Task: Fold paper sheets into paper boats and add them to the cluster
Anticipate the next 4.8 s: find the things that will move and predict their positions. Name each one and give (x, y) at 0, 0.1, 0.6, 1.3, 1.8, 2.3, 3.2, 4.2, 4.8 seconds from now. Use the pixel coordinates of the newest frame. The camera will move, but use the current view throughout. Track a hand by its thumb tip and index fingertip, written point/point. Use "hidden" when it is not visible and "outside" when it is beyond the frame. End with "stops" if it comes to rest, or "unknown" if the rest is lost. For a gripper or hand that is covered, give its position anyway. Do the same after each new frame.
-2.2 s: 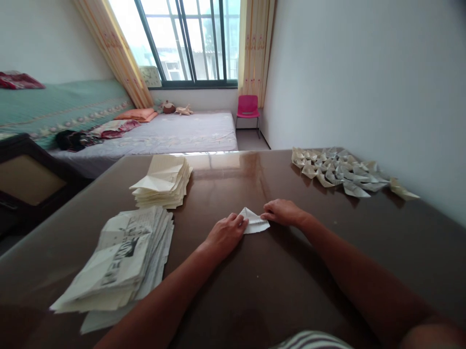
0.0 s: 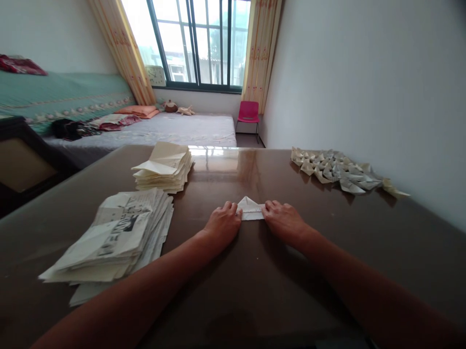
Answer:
folded white paper: (250, 209) (250, 209) (250, 209) (252, 208) (243, 201) (258, 215) (256, 213) (256, 212) (249, 214)
left hand: (237, 218)/(240, 213) (238, 218)/(241, 214) (245, 219)/(241, 214) (254, 224)/(249, 213) (244, 199)/(242, 205) (244, 213)/(251, 206) (260, 226)/(268, 215) (263, 228)/(267, 216) (234, 207)/(229, 207)
right hand: (268, 216)/(263, 214) (269, 214)/(266, 214) (261, 210)/(263, 207) (260, 208)/(259, 200) (259, 198)/(261, 179) (257, 211)/(250, 195) (268, 216)/(268, 215) (284, 222)/(270, 223) (262, 217)/(255, 216)

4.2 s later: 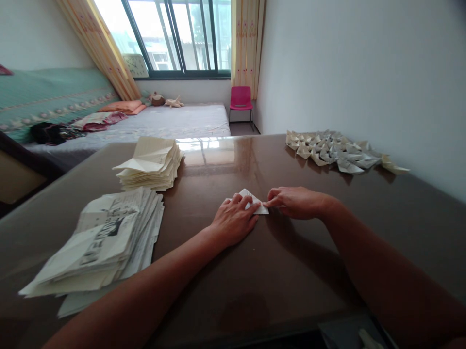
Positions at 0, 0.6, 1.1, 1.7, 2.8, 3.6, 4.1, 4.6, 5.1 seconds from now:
folded white paper: (251, 203) (244, 204) (243, 204) (242, 205) (242, 204) (244, 204) (245, 201) stops
left hand: (258, 218)/(263, 205) (228, 199)/(223, 199) (233, 207)/(231, 204) (229, 203)/(227, 203) (221, 212)/(235, 213) (237, 216)/(233, 211) (233, 210)/(233, 214) (228, 200)/(232, 199) (229, 202)/(232, 200)
right hand: (281, 210)/(267, 212) (258, 206)/(250, 206) (258, 206)/(251, 207) (257, 205)/(251, 207) (255, 208)/(251, 207) (261, 211)/(255, 208) (259, 207)/(260, 211) (257, 198)/(255, 200) (256, 196)/(257, 197)

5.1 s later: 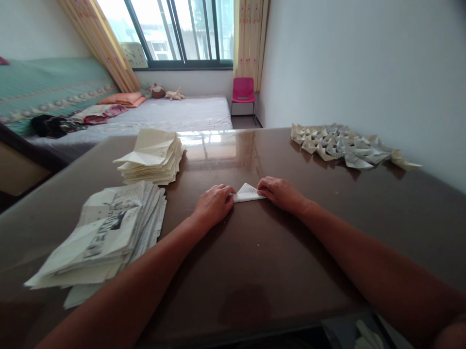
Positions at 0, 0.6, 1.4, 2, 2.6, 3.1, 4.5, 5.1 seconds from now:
folded white paper: (247, 194) (247, 192) (248, 190) (247, 190) (247, 192) (246, 193) (246, 190) (238, 212)
left hand: (232, 197)/(235, 195) (235, 199)/(241, 191) (245, 204)/(255, 195) (245, 206)/(252, 199) (231, 206)/(236, 199) (224, 208)/(223, 211) (241, 199)/(239, 200) (240, 199)/(243, 190)
right hand: (259, 191)/(260, 192) (258, 187)/(256, 188) (257, 188)/(257, 189) (258, 202)/(250, 197) (269, 201)/(262, 193) (271, 200)/(266, 196) (264, 191)/(261, 192) (252, 199)/(251, 200)

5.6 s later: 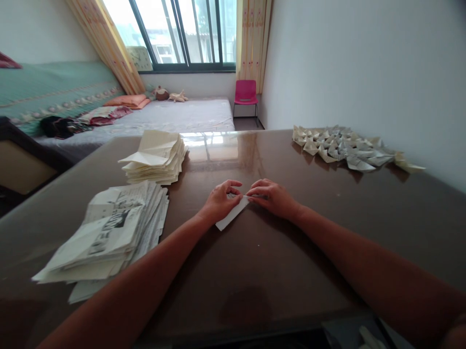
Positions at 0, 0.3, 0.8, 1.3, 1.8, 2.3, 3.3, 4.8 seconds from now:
folded white paper: (232, 212) (235, 215) (236, 215) (247, 186) (249, 186) (254, 199) (249, 200) (245, 192)
left hand: (241, 197)/(242, 186) (246, 198)/(247, 199) (246, 199)/(246, 202) (236, 189)/(234, 185) (237, 188)/(234, 191) (248, 195)/(248, 196) (248, 199)/(244, 202) (238, 197)/(236, 208)
right hand: (250, 200)/(247, 199) (250, 198)/(252, 200) (254, 201)/(252, 204) (263, 189)/(264, 191) (263, 185)/(262, 180) (253, 195)/(252, 191) (252, 199)/(254, 198) (255, 196)/(250, 195)

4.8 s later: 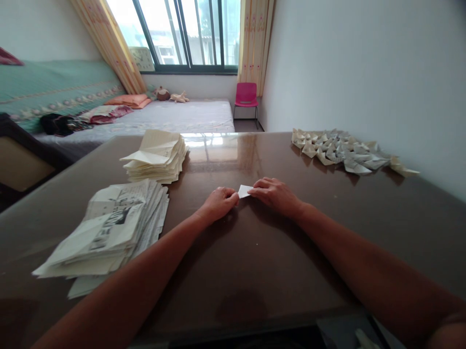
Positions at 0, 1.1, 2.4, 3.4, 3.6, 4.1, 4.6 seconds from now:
folded white paper: (245, 192) (244, 193) (245, 196) (251, 199) stops
left hand: (238, 197)/(235, 208) (235, 201)/(241, 193) (237, 195)/(239, 182) (241, 197)/(242, 193) (239, 198)/(244, 198) (244, 203)/(244, 204) (240, 210)/(255, 205)
right hand: (254, 196)/(249, 195) (251, 199)/(248, 196) (255, 194)/(256, 194) (255, 196)/(256, 192) (260, 199)/(256, 192) (266, 202)/(259, 202) (276, 197)/(262, 201)

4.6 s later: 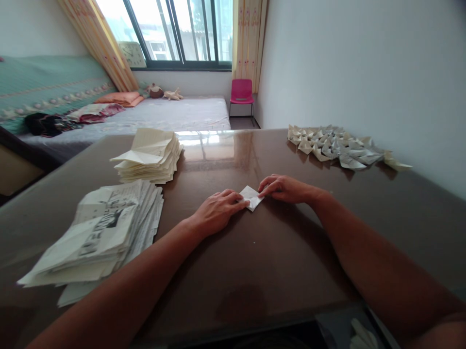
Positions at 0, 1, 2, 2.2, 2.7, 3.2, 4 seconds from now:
left hand: (236, 209)/(252, 204) (234, 212)/(253, 208) (235, 217)/(255, 210) (236, 216)/(253, 210) (250, 214)/(249, 194) (244, 213)/(243, 195) (238, 206)/(238, 206)
right hand: (273, 195)/(258, 199) (265, 200)/(252, 206) (255, 199)/(244, 185) (254, 203)/(242, 189) (254, 204)/(249, 186) (256, 211)/(246, 196) (251, 206)/(246, 206)

